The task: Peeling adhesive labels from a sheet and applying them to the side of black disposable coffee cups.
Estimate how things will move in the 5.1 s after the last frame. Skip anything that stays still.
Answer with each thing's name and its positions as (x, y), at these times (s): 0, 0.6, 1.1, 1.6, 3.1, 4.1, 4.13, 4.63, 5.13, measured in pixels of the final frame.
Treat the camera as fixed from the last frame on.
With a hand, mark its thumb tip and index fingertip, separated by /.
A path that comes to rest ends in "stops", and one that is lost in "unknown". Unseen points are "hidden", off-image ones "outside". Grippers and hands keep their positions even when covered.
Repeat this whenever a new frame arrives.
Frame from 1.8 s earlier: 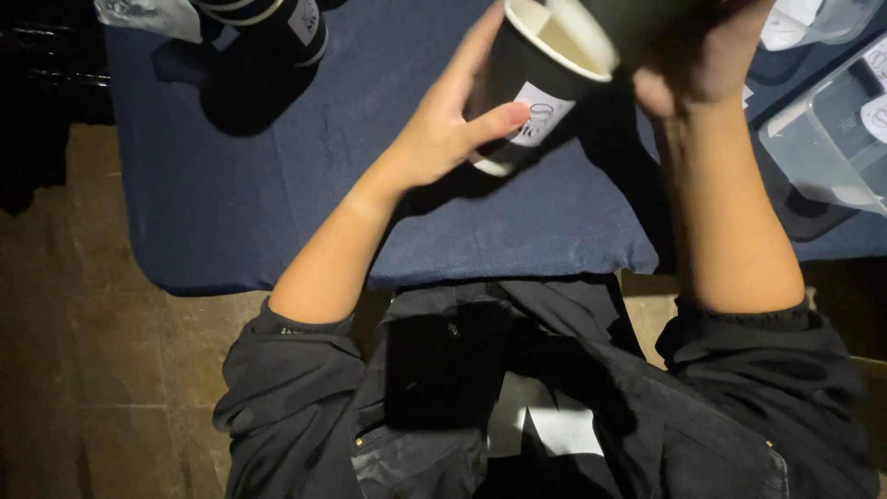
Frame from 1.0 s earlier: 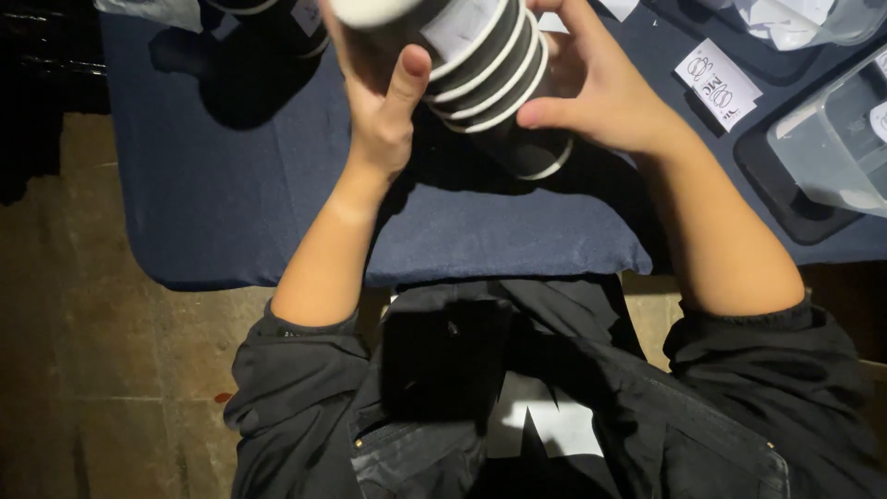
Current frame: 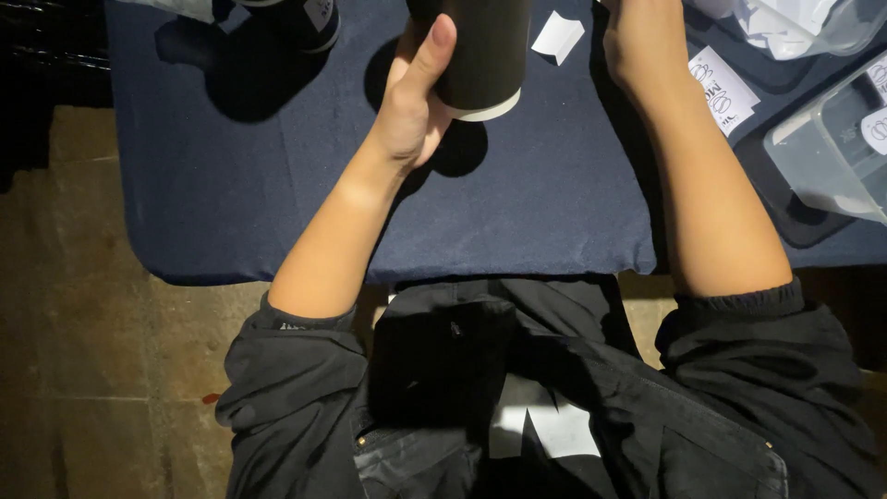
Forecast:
stack of black paper cups: (474, 39) (474, 38) (467, 40) (468, 42) (476, 41) (467, 38) (468, 38) (441, 37) (435, 41)
black paper cup: (477, 58) (476, 59) (470, 60) (471, 56) (484, 56) (474, 53) (475, 53) (449, 52) (440, 52)
white logo label: hidden (598, 7) (589, 14) (572, 25) (505, 46) (484, 35) (487, 35) (461, 28) (449, 35)
left hand: (445, 25)/outside (448, 26)/outside (450, 23)/outside (463, 25)/outside (495, 51)/outside (474, 45)/(472, 2) (474, 46)/(471, 0) (427, 34)/(424, 4) (437, 18)/outside
right hand: outside outside outside (563, 32)/(580, 41) (547, 32)/(564, 17) (514, 10)/(529, 38) (524, 6)/(526, 37) (470, 80)/(468, 59) (527, 73)/(532, 9)

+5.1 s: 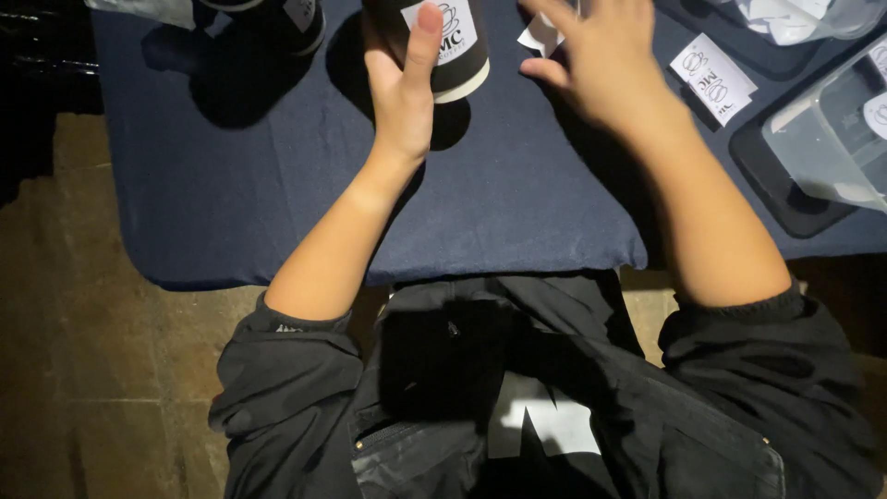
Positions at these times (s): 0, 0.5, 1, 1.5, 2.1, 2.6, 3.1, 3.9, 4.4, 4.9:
stack of black paper cups: (427, 33) (450, 22) (549, 23) (612, 15) (514, 91) (503, 57) (383, 18) (376, 37) stops
black paper cup: (432, 44) (448, 49) (507, 94) (526, 110) (365, 15) (539, 44) hidden hidden hidden hidden
white logo label: (441, 26) (464, 47) (521, 111) (509, 127) (415, 8) hidden hidden hidden hidden hidden
small pile of logo labels: (714, 79) (714, 79) (714, 79) (714, 79) (714, 79) (714, 79) hidden hidden (516, 80) (506, 94)
white logo label: hidden hidden hidden hidden hidden hidden hidden hidden (524, 63) (536, 48)
left hand: (427, 9)/outside (459, 30)/outside (532, 93)/(491, 19) (517, 118)/(534, 94) (404, 25)/outside (513, 108)/outside (420, 0)/outside (476, 61)/(498, 40) (509, 106)/(506, 68) (502, 68)/(509, 58)
right hand: (524, 63)/outside (638, 16)/(638, 12) (565, 40)/outside (586, 49)/outside (509, 150)/outside (482, 137)/outside (648, 110)/(632, 28) unknown

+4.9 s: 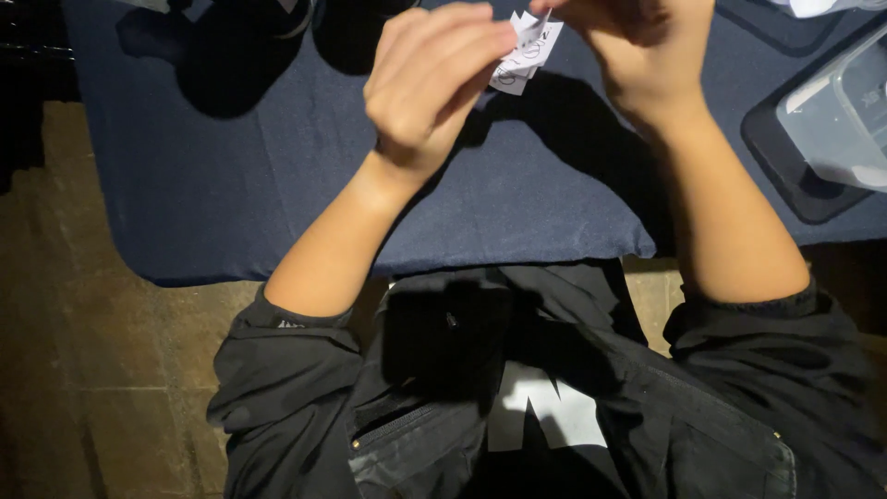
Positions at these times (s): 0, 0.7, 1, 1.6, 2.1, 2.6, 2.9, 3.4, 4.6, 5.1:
white logo label: (538, 25) (479, 23) (481, 19) (484, 18) (487, 18) (503, 25) (498, 12) (514, 15) (516, 26) (566, 20)
left hand: (500, 49)/(508, 36) (480, 61)/(496, 39) (487, 55)/(503, 40) (491, 56)/(509, 40) (495, 52)/(508, 36) (489, 31)/(492, 34) (487, 32)/(492, 34) (504, 47)/(506, 6) (508, 43)/(473, 34) (475, 25)/(480, 11)

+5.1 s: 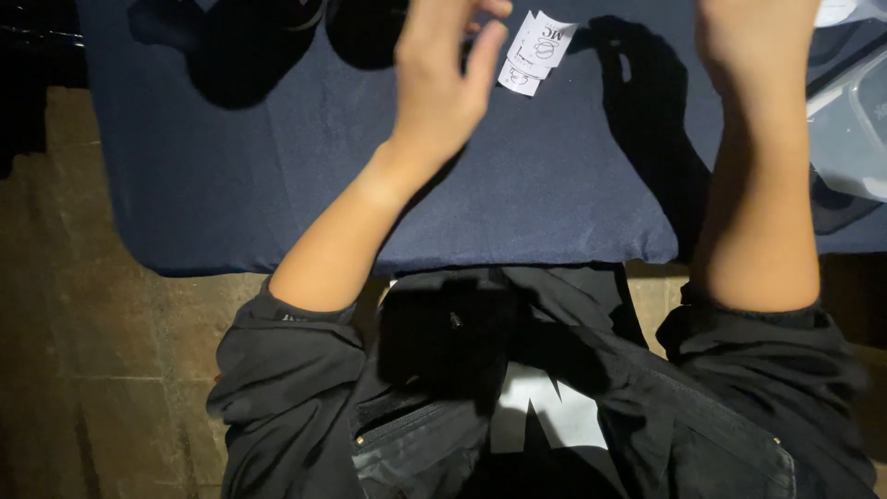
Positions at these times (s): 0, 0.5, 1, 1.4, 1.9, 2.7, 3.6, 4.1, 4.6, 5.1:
small pile of logo labels: (534, 55) (548, 33) (534, 47) (525, 54) stops
white logo label: (590, 23) (613, 21) (618, 14) (624, 4) stops
white logo label: (545, 40) (555, 21) (531, 20) (532, 5) (519, 16) (512, 14) (520, 16) (535, 13) stops
left hand: (494, 25)/(501, 11) (549, 83)/(555, 37) (530, 52)/(539, 43) (515, 33)/(529, 12) (521, 46)/(514, 18) (509, 60)/(527, 45) (542, 62)/(535, 36) (512, 29)/(521, 30) (514, 30)/(518, 33) (506, 21)/(513, 15)
right hand: outside/(708, 4) outside/(648, 8) (568, 30)/(556, 33) (537, 23)/(559, 2) (530, 36)/(533, 25) (525, 49)/(535, 42) (539, 37)/(543, 46) (546, 9)/(552, 35) (537, 13)/(546, 29) (549, 10)/(559, 17)

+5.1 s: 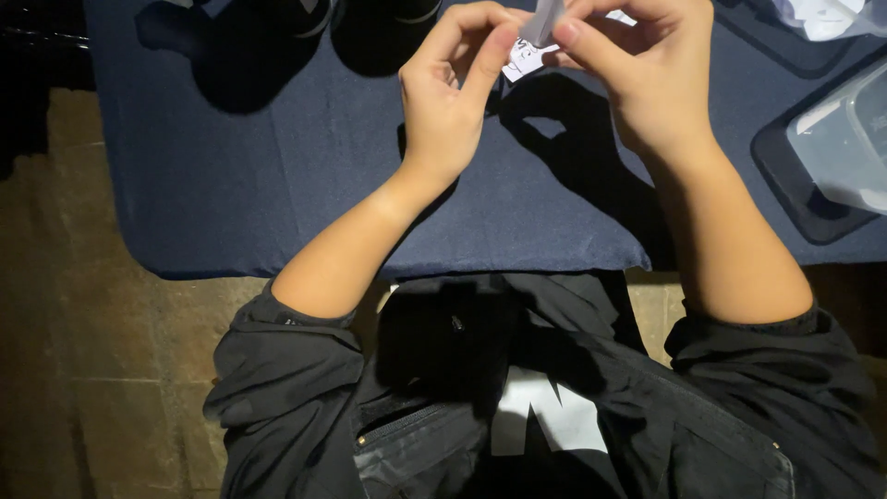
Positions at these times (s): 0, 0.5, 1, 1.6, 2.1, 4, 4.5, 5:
small pile of logo labels: (527, 60) (527, 60) (527, 60) (527, 60) (527, 60) (545, 55) (541, 76) (541, 76)
white logo label: (543, 22) (532, 23) (536, 19) (541, 19) (542, 27) hidden (707, 46) (707, 46)
white logo label: hidden hidden hidden hidden hidden (531, 50) (541, 30) (531, 25)
left hand: (511, 32)/(518, 26) (515, 39)/(514, 31) (527, 52)/(509, 15) (522, 45)/outside (509, 36)/outside (513, 55)/(505, 75) (530, 62)/(538, 51) (508, 72)/(531, 48)
right hand: (553, 22)/(562, 28) (546, 24)/(558, 26) (532, 44)/(553, 42) (542, 30)/(553, 22) (529, 45)/(543, 37) (645, 14)/(704, 57) (552, 30)/(546, 44) (533, 52)/(538, 47)

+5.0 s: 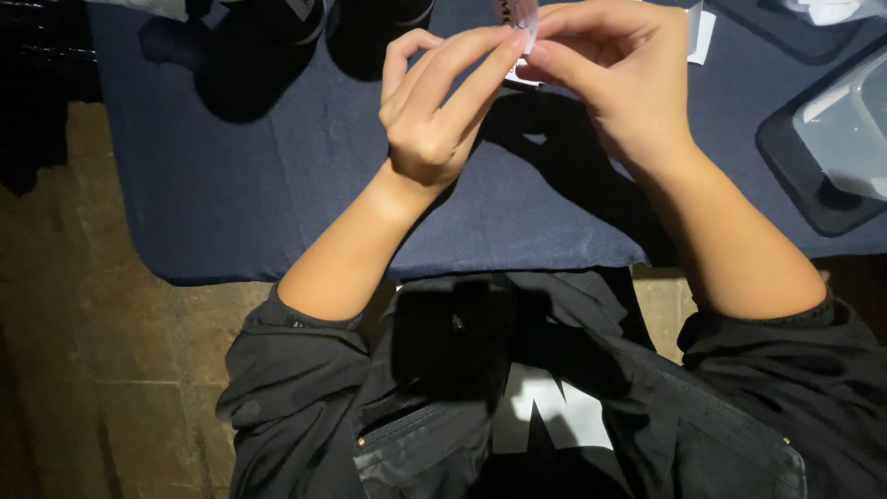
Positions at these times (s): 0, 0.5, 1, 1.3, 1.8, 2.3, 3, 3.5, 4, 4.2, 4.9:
white logo label: (520, 17) (510, 16) (521, 18) (552, 43) (496, 29) (520, 19) (504, 21) stops
left hand: (496, 66)/(519, 40) (494, 64)/(520, 40) (513, 64)/(529, 46) (528, 83)/(503, 15) (505, 41)/(474, 38) (504, 58)/(525, 37) (484, 57)/(518, 43) (486, 62)/(524, 43) (486, 63)/(527, 43) (486, 62)/(526, 43) (499, 65)/(521, 44)
right hand: (524, 45)/(529, 39) (526, 41)/(532, 36) (539, 32)/(546, 16) outside/(557, 19) (537, 19)/(536, 1) (521, 33)/(523, 25) (525, 50)/(527, 42) (523, 51)/(532, 44) (526, 51)/(532, 43) (526, 53)/(532, 42) (533, 49)/(529, 41)

